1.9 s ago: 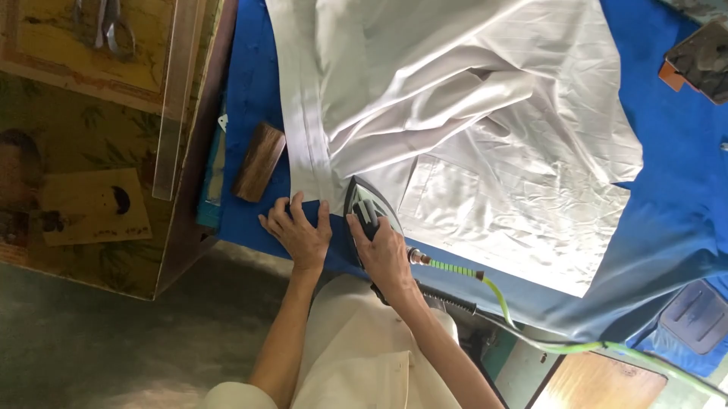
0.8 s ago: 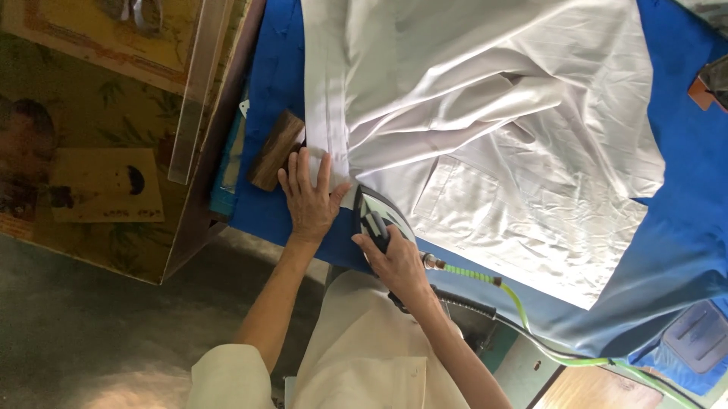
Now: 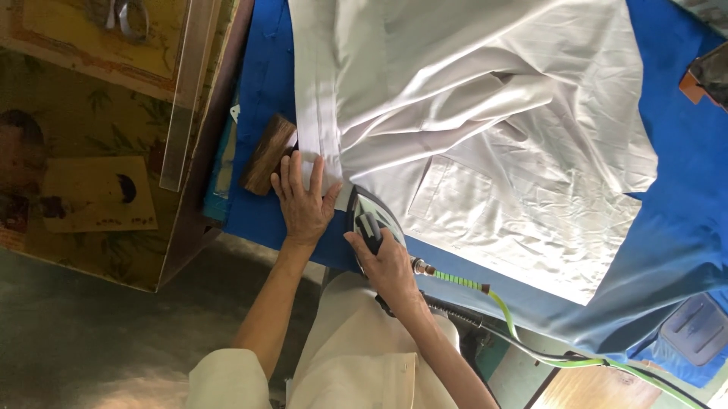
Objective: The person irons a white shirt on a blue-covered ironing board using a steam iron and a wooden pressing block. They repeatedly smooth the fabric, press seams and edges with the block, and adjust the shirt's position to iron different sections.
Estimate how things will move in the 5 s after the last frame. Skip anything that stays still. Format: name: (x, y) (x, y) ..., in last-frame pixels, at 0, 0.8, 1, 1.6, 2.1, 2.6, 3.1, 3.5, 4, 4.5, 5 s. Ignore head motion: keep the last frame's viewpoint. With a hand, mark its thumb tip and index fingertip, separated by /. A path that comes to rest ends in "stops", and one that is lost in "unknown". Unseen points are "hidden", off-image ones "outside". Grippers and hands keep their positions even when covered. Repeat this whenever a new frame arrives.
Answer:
steam iron: (378, 232) (376, 235) (380, 236) (411, 241) (452, 267) (414, 235) (486, 265) (534, 280) (547, 299) (480, 311) (480, 311)
wooden pressing block: (268, 155) (268, 155) (268, 155) (268, 155) (268, 155) (268, 155) (268, 155) (268, 155) (268, 155) (276, 146) (311, 152)
left hand: (343, 184)/(321, 156) (339, 182)/(323, 157) (340, 182)/(323, 157) (339, 180)/(324, 156) (339, 182)/(324, 160) (339, 179)/(323, 157) (343, 184)/(326, 159) (342, 184)/(327, 156) (339, 184)/(329, 160) (329, 183)/(321, 181) (328, 185)/(320, 187)
right hand: (349, 234)/(371, 252) (341, 241)/(363, 251) (340, 244)/(364, 252) (370, 260)/(397, 257) (425, 291)/(444, 288) (372, 255)/(397, 252) (455, 290)/(474, 291) (508, 308)/(525, 309) (534, 297)/(542, 261) (277, 190)/(237, 185) (309, 183)/(279, 146)

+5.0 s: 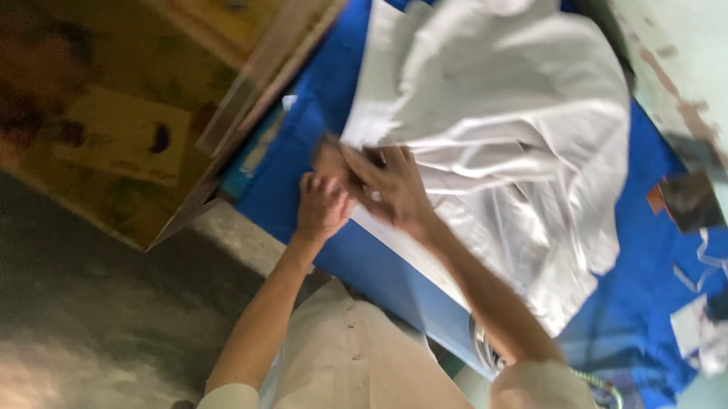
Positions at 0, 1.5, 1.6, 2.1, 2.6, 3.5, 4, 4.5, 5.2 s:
steam iron: (487, 347) (537, 334) (522, 327) (555, 352) (565, 349) (586, 359) (571, 352) (591, 384) (588, 385)
wooden pressing block: (362, 161) (399, 249) (399, 249) (399, 249) (399, 249) (399, 249) (399, 249) (399, 249) (428, 275)
left hand: (348, 195)/(341, 194) (501, 389)/(505, 373) (528, 378)/(534, 343) (508, 399)/(511, 374) (419, 306)/(433, 293) (467, 338)/(481, 328) (545, 381)/(545, 349) outside/(533, 406) (451, 302)/(476, 290)
right hand: (348, 189)/(342, 148) (457, 337)/(471, 322) (448, 339)/(458, 316) (481, 353)/(489, 331) (498, 358)/(510, 342) (512, 364)/(519, 350) (510, 356)/(513, 345) (521, 373)/(533, 363) (515, 377)/(528, 369)

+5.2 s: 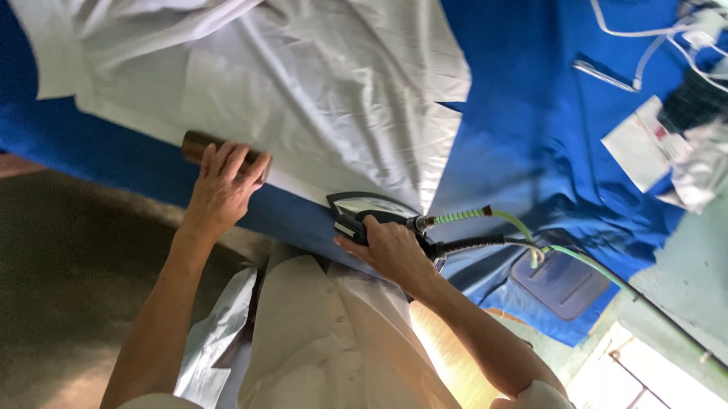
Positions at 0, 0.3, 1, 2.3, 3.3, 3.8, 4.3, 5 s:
steam iron: (378, 223) (415, 236) (444, 250) outside (584, 318) (566, 291) (594, 312) (574, 303)
wooden pressing block: (226, 157) (297, 187) (312, 191) (392, 222) (392, 222) (410, 223) (533, 205) (533, 205)
white shirt: (262, 74) (262, 74) (262, 74) (262, 74) (262, 74) (262, 74) (262, 74) (248, 21)
left hand: (259, 181)/(268, 154) (328, 212)/(343, 190) (347, 212)/(360, 191) (482, 305)/(488, 302) (546, 349)/(549, 344) (418, 235)/(451, 225) (505, 206)/(493, 213) (68, 84)/(52, 90)
right hand: (339, 247)/(371, 239) (384, 257)/(408, 253) (414, 285)/(433, 269) outside unknown

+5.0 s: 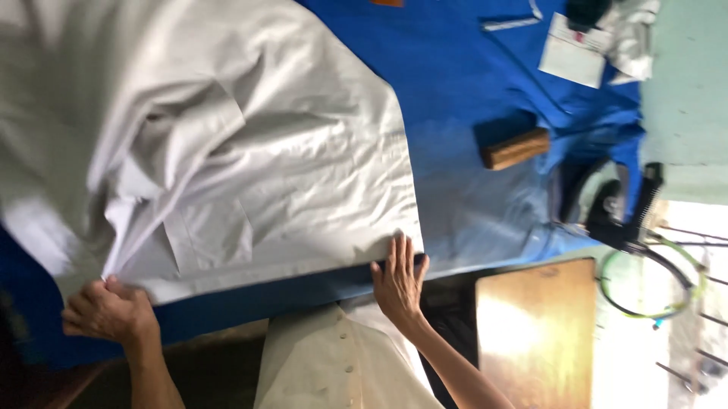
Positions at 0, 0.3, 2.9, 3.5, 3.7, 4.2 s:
white shirt: (216, 148) (219, 169) hidden (197, 203) (190, 203) (176, 198)
dark pressing cushion: hidden outside (449, 156) (477, 259) (426, 266) (370, 236)
left hand: (109, 282)/(101, 293) (75, 318)/(54, 323) unknown
right hand: (373, 264)/(392, 237) (372, 283)/(371, 282) (509, 190)/(491, 165) (516, 281)/(505, 263) (461, 286)/(450, 274) (387, 265)/(405, 254)

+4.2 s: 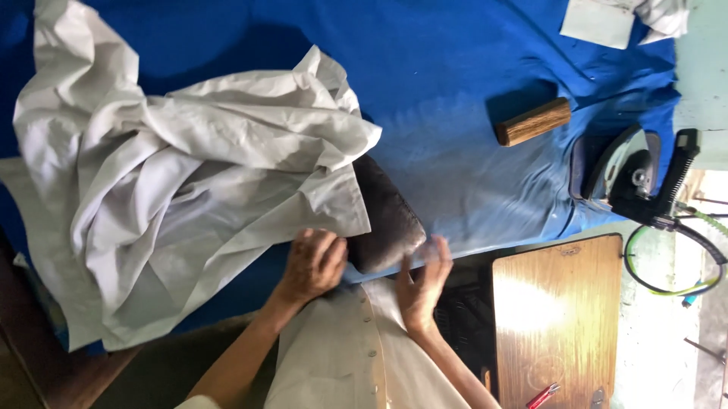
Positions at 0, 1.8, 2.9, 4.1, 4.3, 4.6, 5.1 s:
steam iron: (637, 176) (637, 176) (398, 228) (420, 236) (402, 218) (393, 208) (393, 236)
wooden pressing block: (533, 122) (533, 122) (533, 122) (534, 118) (530, 79) (367, 24) (258, 169)
white shirt: (188, 187) (209, 192) (186, 176) stops
dark pressing cushion: (382, 218) (386, 183) stops
left hand: (341, 254)/(344, 242) (265, 252)/(263, 246) (371, 165)/(354, 144) (530, 122)/(552, 102) (510, 104)/(528, 73) (346, 33)/outside (260, 166)/(251, 131)

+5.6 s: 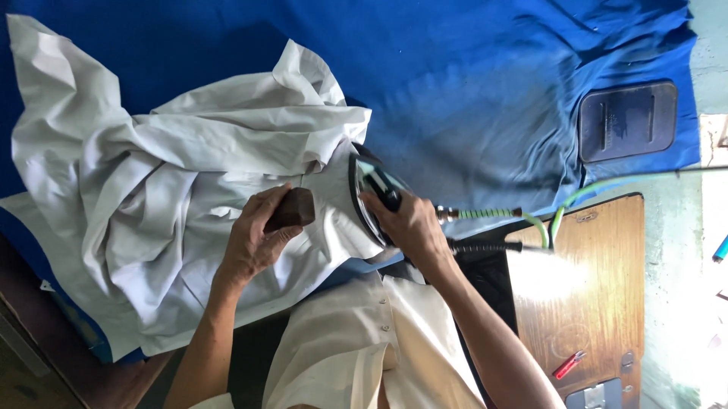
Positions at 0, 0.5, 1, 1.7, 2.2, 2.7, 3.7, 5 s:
steam iron: (383, 202) (381, 200) (423, 252) (427, 254) (426, 257) (497, 275) (522, 180) (520, 184)
wooden pressing block: (289, 209) (306, 209) (364, 195) (370, 183) (371, 183) (401, 229) (383, 198) (418, 94)
white shirt: (182, 199) (182, 199) (182, 199) (182, 199) (182, 199) (182, 199) (182, 199) (207, 208)
left hand: (302, 229)/(288, 188) (324, 228)/(314, 188) (365, 218)/(391, 195) (373, 202)/(398, 185) (378, 208)/(399, 185) (401, 253)/(425, 237) (381, 228)/(415, 217) (292, 302)/(293, 297)
right hand: (360, 195)/(386, 220) (363, 186)/(385, 211) (415, 239)/(420, 268) (422, 253)/(426, 280) (424, 258)/(428, 283) (510, 256)/(505, 294) (538, 146)/(535, 181) (395, 250)/(403, 254)

